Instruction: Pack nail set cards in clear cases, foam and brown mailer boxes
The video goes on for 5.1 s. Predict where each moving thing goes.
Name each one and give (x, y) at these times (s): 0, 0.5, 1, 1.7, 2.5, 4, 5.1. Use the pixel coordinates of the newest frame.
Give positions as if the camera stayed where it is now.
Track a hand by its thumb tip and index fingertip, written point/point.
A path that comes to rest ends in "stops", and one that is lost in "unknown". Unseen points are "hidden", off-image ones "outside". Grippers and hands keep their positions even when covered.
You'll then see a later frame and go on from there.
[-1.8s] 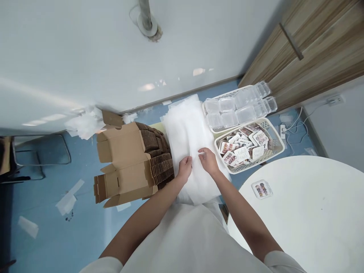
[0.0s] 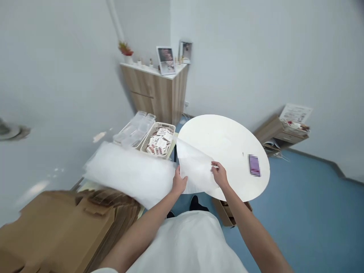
white foam sheet: (196, 168) (222, 167) stops
clear case with nail set card: (188, 148) (188, 148) (188, 148) (188, 148) (188, 149) (220, 180) (221, 182)
left hand: (187, 177)/(179, 166) (211, 173)/(212, 168) (214, 173)/(213, 166) (217, 178)/(215, 169) (185, 154)/(182, 148) (218, 187)/(219, 176) (216, 184)/(221, 183)
right hand: (214, 168)/(212, 164) (234, 180)/(232, 173) (231, 178)/(229, 171) (230, 180)/(230, 172) (191, 160)/(191, 151) (222, 190)/(222, 181) (224, 192)/(223, 181)

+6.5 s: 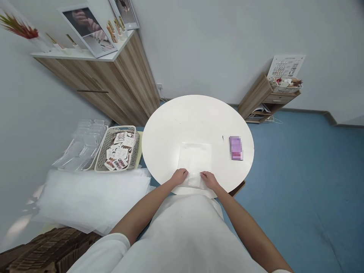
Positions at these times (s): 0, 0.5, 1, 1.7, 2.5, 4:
left hand: (187, 172)/(187, 177) (187, 173)/(186, 176) (193, 186)/(194, 175) (188, 189)/(191, 185) (179, 172)/(176, 175) (189, 184)/(195, 179)
right hand: (202, 175)/(198, 176) (203, 177)/(199, 175) (197, 190)/(194, 180) (193, 189)/(193, 186) (204, 175)/(202, 172) (203, 178)/(206, 176)

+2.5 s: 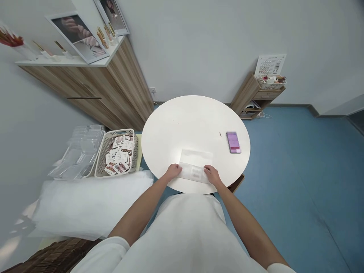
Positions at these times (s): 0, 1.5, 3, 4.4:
white foam sheet: (195, 167) (196, 167) (187, 163) (193, 162)
left hand: (181, 169)/(179, 172) (193, 180)/(198, 174) (180, 170)/(177, 170) (194, 177)/(196, 168)
right hand: (206, 170)/(204, 168) (206, 173)/(208, 171) (195, 175)/(194, 165) (195, 182)/(193, 168)

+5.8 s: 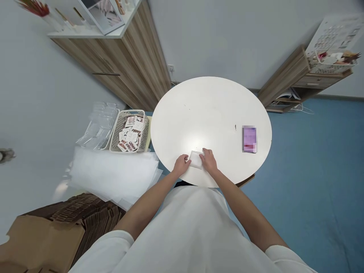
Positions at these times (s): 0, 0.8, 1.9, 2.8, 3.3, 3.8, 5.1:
white foam sheet: (196, 159) (195, 157) (160, 132) stops
brown cardboard mailer box: (43, 244) (43, 244) (43, 244) (43, 244) (43, 244) (43, 244) (30, 254)
left hand: (190, 161)/(188, 158) (189, 158)/(188, 159) (159, 145)/(153, 137) (158, 183)/(157, 175) (109, 221)/(104, 212) (71, 271)/(68, 265) outside
right hand: (202, 155)/(203, 149) (196, 166)/(197, 158) (162, 149)/(168, 136) (171, 176)/(168, 170) (133, 204)/(127, 195) (83, 238)/(72, 235) (81, 265)/(75, 250)

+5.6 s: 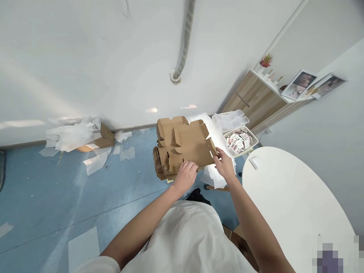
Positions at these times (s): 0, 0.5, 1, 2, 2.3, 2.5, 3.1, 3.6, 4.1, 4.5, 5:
brown cardboard mailer box: (192, 146) (244, 161) (298, 207) (283, 212) (285, 213) (282, 212) (278, 208) (276, 210) (268, 210) (264, 205) (268, 208)
left hand: (194, 172)/(199, 171) (240, 188)/(239, 172) (275, 201)/(268, 200) (264, 198)/(262, 196) (266, 206)/(270, 193) (261, 215)/(270, 211) (265, 212)/(276, 201) (261, 215)/(276, 207) (252, 202)/(258, 183) (247, 189)/(249, 186) (258, 199)/(255, 194)
right hand: (215, 157)/(216, 148) (266, 183)/(266, 173) (323, 246)/(323, 235) (295, 241)/(289, 237) (296, 240)/(300, 244) (302, 233)/(305, 237) (300, 224)/(291, 221) (291, 228)/(294, 226) (261, 229)/(275, 218) (256, 224)/(271, 215) (254, 223)/(272, 215)

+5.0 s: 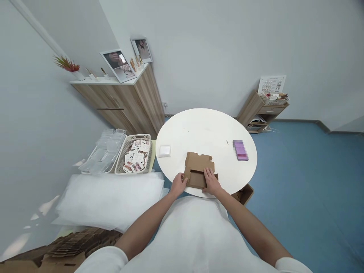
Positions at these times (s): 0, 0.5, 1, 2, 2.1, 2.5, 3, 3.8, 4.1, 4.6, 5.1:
brown cardboard mailer box: (198, 171) (199, 172) (199, 171) (199, 170) (199, 170) (197, 170) (204, 174) (210, 163) (212, 152) (212, 151) (208, 149)
left hand: (187, 179)/(185, 176) (186, 180)/(185, 177) (186, 182)/(186, 177) (194, 191)/(190, 168) (194, 191)/(190, 168) (195, 192)/(190, 168) (201, 197)/(197, 172) (202, 179)/(198, 171) (204, 170)/(201, 161) (205, 172)/(196, 163) (173, 160)/(166, 156)
right hand: (204, 192)/(204, 170) (204, 193)/(205, 169) (205, 194)/(205, 169) (218, 177)/(219, 175) (217, 176)/(216, 176) (210, 178)/(212, 178) (216, 186)/(218, 184) (221, 174)/(220, 174) (222, 164)/(220, 163) (221, 166)/(221, 163) (200, 159)/(203, 152)

